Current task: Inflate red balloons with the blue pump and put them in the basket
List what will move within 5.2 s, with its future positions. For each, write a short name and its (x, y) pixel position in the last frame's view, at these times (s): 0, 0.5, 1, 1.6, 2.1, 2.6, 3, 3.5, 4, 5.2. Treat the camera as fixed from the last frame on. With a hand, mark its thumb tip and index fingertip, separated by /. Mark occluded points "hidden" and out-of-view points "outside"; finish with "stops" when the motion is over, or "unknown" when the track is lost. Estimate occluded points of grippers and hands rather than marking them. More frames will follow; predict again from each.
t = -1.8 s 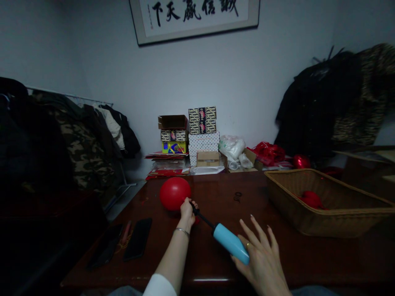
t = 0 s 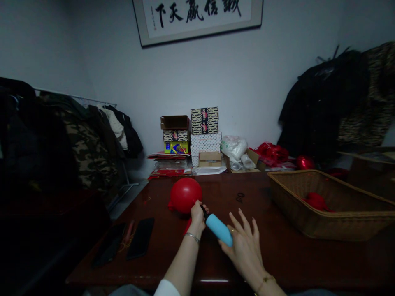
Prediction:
red balloon: (186, 195) (178, 194) (177, 192) (185, 197) (177, 191) (181, 196) (186, 195) (179, 192) (182, 195) (176, 192)
blue hand pump: (220, 231) (230, 244) (239, 251) (220, 233) (240, 256) (232, 244) (221, 234) (243, 259) (233, 248) (235, 252)
right hand: (226, 240)/(227, 231) (236, 254)/(235, 239) (245, 263)/(245, 246) (226, 241)/(226, 232) (244, 269)/(244, 250) (238, 256)/(237, 241) (226, 242)/(227, 232) (247, 272)/(247, 252) (239, 259)/(239, 244) (241, 265)/(241, 248)

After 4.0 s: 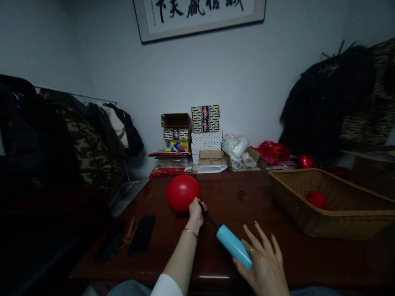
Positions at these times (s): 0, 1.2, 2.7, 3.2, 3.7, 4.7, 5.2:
blue hand pump: (234, 246) (236, 250) (222, 238) (225, 238) (227, 241) (270, 230) (271, 230)
right hand: (240, 257)/(240, 241) (241, 262)/(241, 245) (229, 249)/(229, 235) (230, 248)/(231, 234) (233, 252)/(232, 236) (270, 238)/(277, 231) (270, 235)/(280, 229)

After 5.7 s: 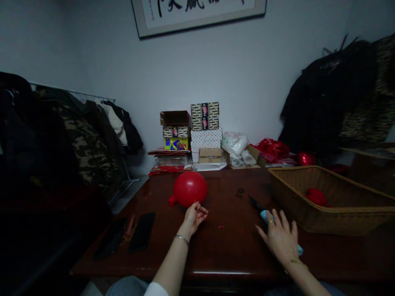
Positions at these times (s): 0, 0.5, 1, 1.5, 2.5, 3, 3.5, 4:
red balloon: (190, 189) (216, 193) (227, 216) (212, 224) (203, 228) (205, 226) (198, 235) (198, 233)
blue hand pump: (276, 226) (284, 229) stops
left hand: (199, 202)/(197, 209) (215, 215)/(208, 221) (207, 207)/(203, 211) (205, 215)/(210, 209) (198, 222)/(204, 214) (196, 220)/(197, 213) (201, 221)/(207, 213) (197, 219)/(203, 213)
right hand: (260, 225)/(268, 212) (219, 222)/(213, 198) (213, 222)/(212, 200) (211, 228)/(217, 195) (207, 236)/(208, 203) (197, 237)/(207, 206) (198, 245)/(210, 202) (232, 225)/(230, 217)

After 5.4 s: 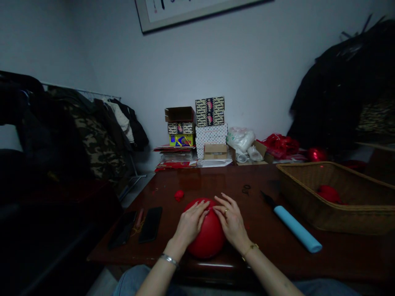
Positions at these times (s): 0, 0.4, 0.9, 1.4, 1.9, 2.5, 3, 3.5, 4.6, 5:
left hand: (206, 213)/(210, 204) (205, 213)/(211, 208) (206, 213)/(210, 209) (208, 213)/(213, 209) (208, 212)/(212, 205) (207, 212)/(211, 208) (209, 215)/(214, 208) (211, 216)/(217, 211) (206, 209)/(205, 212) (209, 215)/(208, 207)
right hand: (218, 211)/(213, 209) (218, 213)/(212, 206) (216, 214)/(210, 208) (218, 208)/(215, 210) (216, 209)/(213, 207) (217, 211)/(214, 211) (217, 212)/(210, 208) (219, 210)/(214, 199) (205, 219)/(204, 205) (206, 212)/(205, 211)

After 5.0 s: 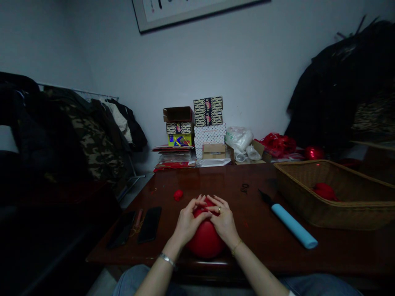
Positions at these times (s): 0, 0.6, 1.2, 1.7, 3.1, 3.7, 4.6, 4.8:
left hand: (208, 214)/(206, 206) (208, 209)/(211, 207) (207, 213)/(209, 208) (206, 212)/(210, 208) (199, 212)/(207, 212) (196, 220)/(205, 220) (196, 226)/(199, 232) (194, 217)/(191, 224)
right hand: (205, 211)/(204, 210) (205, 213)/(203, 207) (206, 213)/(203, 213) (207, 216)/(202, 216) (204, 217)/(202, 220) stops

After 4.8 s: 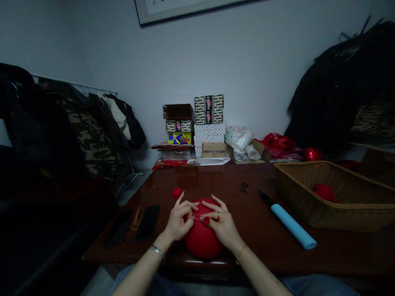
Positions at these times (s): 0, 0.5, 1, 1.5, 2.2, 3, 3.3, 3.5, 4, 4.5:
left hand: (193, 217)/(191, 224) (193, 215)/(189, 219) (197, 206)/(203, 201) (210, 218)/(208, 204) (208, 213)/(216, 206) (202, 205)/(206, 201) (205, 207)/(209, 204) (205, 208)/(208, 205) (208, 207)/(209, 204) (204, 215)/(209, 209)
right hand: (204, 218)/(201, 217) (206, 214)/(204, 211) (207, 214)/(203, 209) (209, 215)/(202, 209) (211, 210)/(205, 202) (213, 217)/(208, 218) (216, 206)/(213, 197) (213, 205)/(215, 196) (205, 211)/(204, 209) (207, 211)/(207, 213)

